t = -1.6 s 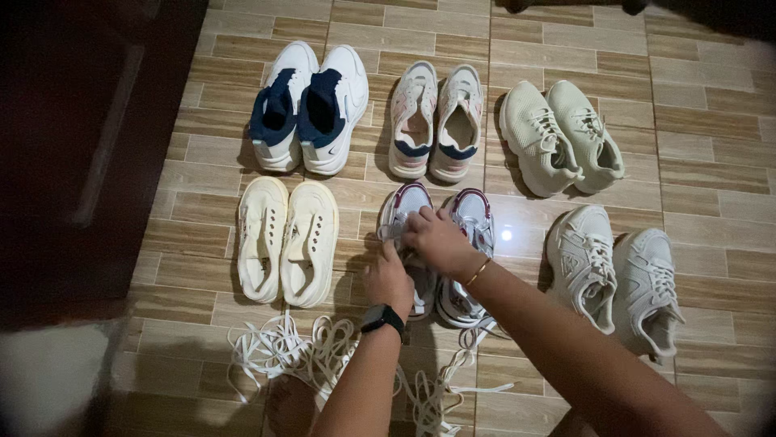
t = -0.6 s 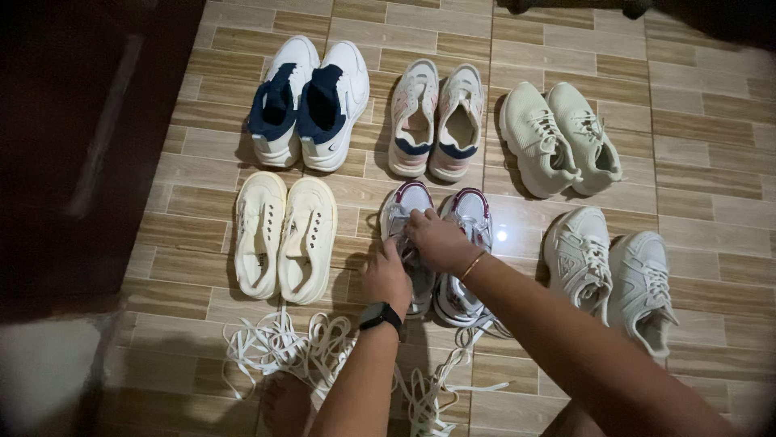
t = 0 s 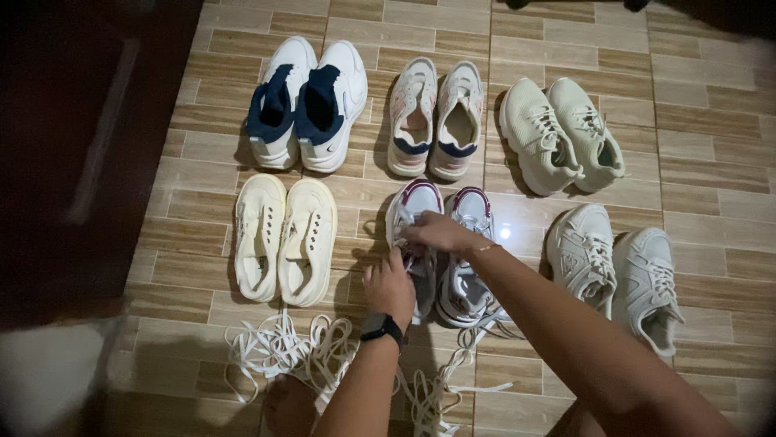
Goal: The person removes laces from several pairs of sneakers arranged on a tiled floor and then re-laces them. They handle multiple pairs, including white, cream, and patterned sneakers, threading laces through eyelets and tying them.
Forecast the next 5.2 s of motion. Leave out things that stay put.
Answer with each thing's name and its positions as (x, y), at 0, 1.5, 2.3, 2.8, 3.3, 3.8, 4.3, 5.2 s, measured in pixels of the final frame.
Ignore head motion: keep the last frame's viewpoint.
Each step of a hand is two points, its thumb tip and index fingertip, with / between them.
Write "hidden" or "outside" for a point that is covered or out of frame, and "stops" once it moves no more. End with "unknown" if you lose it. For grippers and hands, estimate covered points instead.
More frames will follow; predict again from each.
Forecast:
light grey shoelace: (409, 231) (420, 230) (417, 227) (419, 230) (422, 224) (428, 227) (433, 224) (417, 230)
left hand: (401, 268)/(398, 246) (400, 259)/(399, 248) (406, 244)/(410, 236) (408, 247)/(408, 239) (417, 229)/(415, 217) (416, 239)/(411, 237) (400, 240)/(398, 238) (406, 205)/(411, 211)
right hand: (404, 235)/(421, 239) (497, 178)/(494, 188) (422, 241)/(430, 241) (420, 250)/(433, 246) (424, 236)/(428, 239) (444, 216)/(444, 203) (464, 218)/(469, 208) (417, 261)/(440, 239)

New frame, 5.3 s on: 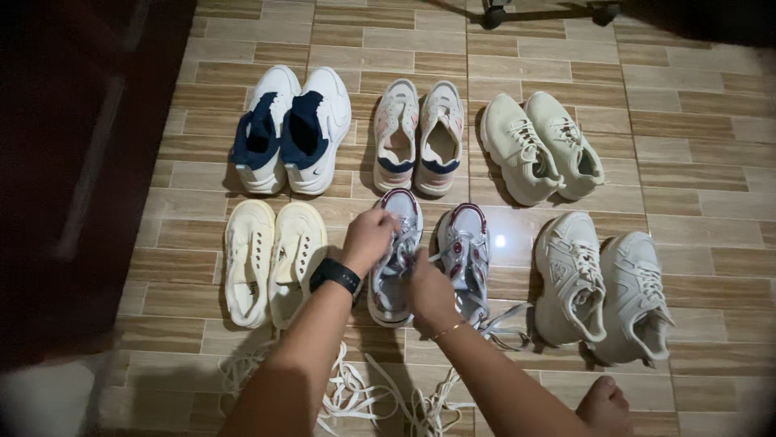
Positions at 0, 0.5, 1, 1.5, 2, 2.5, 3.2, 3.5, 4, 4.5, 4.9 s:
light grey shoelace: (404, 246) (382, 245) (335, 234) (396, 237) (376, 243) (390, 237) (386, 235) (392, 234) (441, 214) (448, 215) (421, 227)
left hand: (394, 219)/(396, 226) (345, 215)/(346, 217) (403, 273)/(376, 253) (391, 274)/(376, 252) (380, 265)/(372, 252) (385, 266)/(374, 249) (391, 269)/(374, 250) stops
right hand: (409, 272)/(421, 253) (418, 253)/(422, 232) (405, 240)/(410, 232) (420, 242)/(417, 237) (405, 244)/(404, 240) (407, 195)/(402, 205) (404, 251)/(395, 240) (403, 237)/(405, 241) (544, 155)/(506, 167) (503, 206)/(495, 219) (423, 228)/(426, 226)

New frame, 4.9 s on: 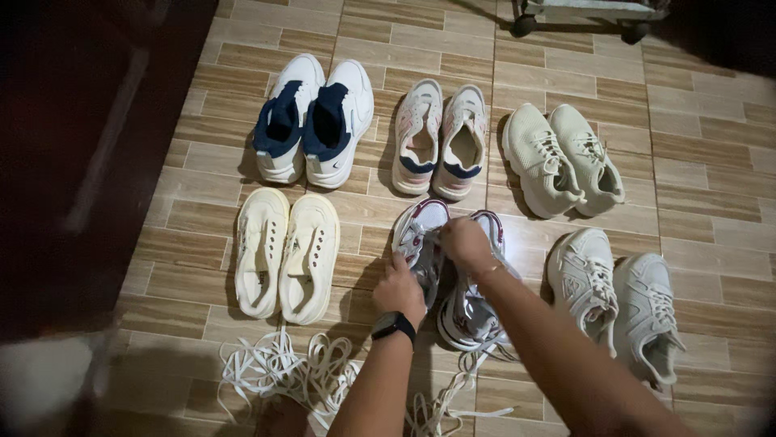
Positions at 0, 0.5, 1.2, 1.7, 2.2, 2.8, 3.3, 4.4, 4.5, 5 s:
light grey shoelace: (439, 235) (434, 238) (484, 199) (426, 240) (421, 244) (428, 244) (450, 222) (428, 231) (422, 230) (431, 227)
right hand: (441, 237)/(444, 235) (433, 218)/(435, 229) (510, 172)/(521, 188) (421, 238)/(419, 232) (423, 237)/(431, 232) (429, 236)/(432, 236) (471, 179)/(461, 184) (430, 223)/(428, 221) (429, 230)/(429, 230) (431, 187)/(437, 185)

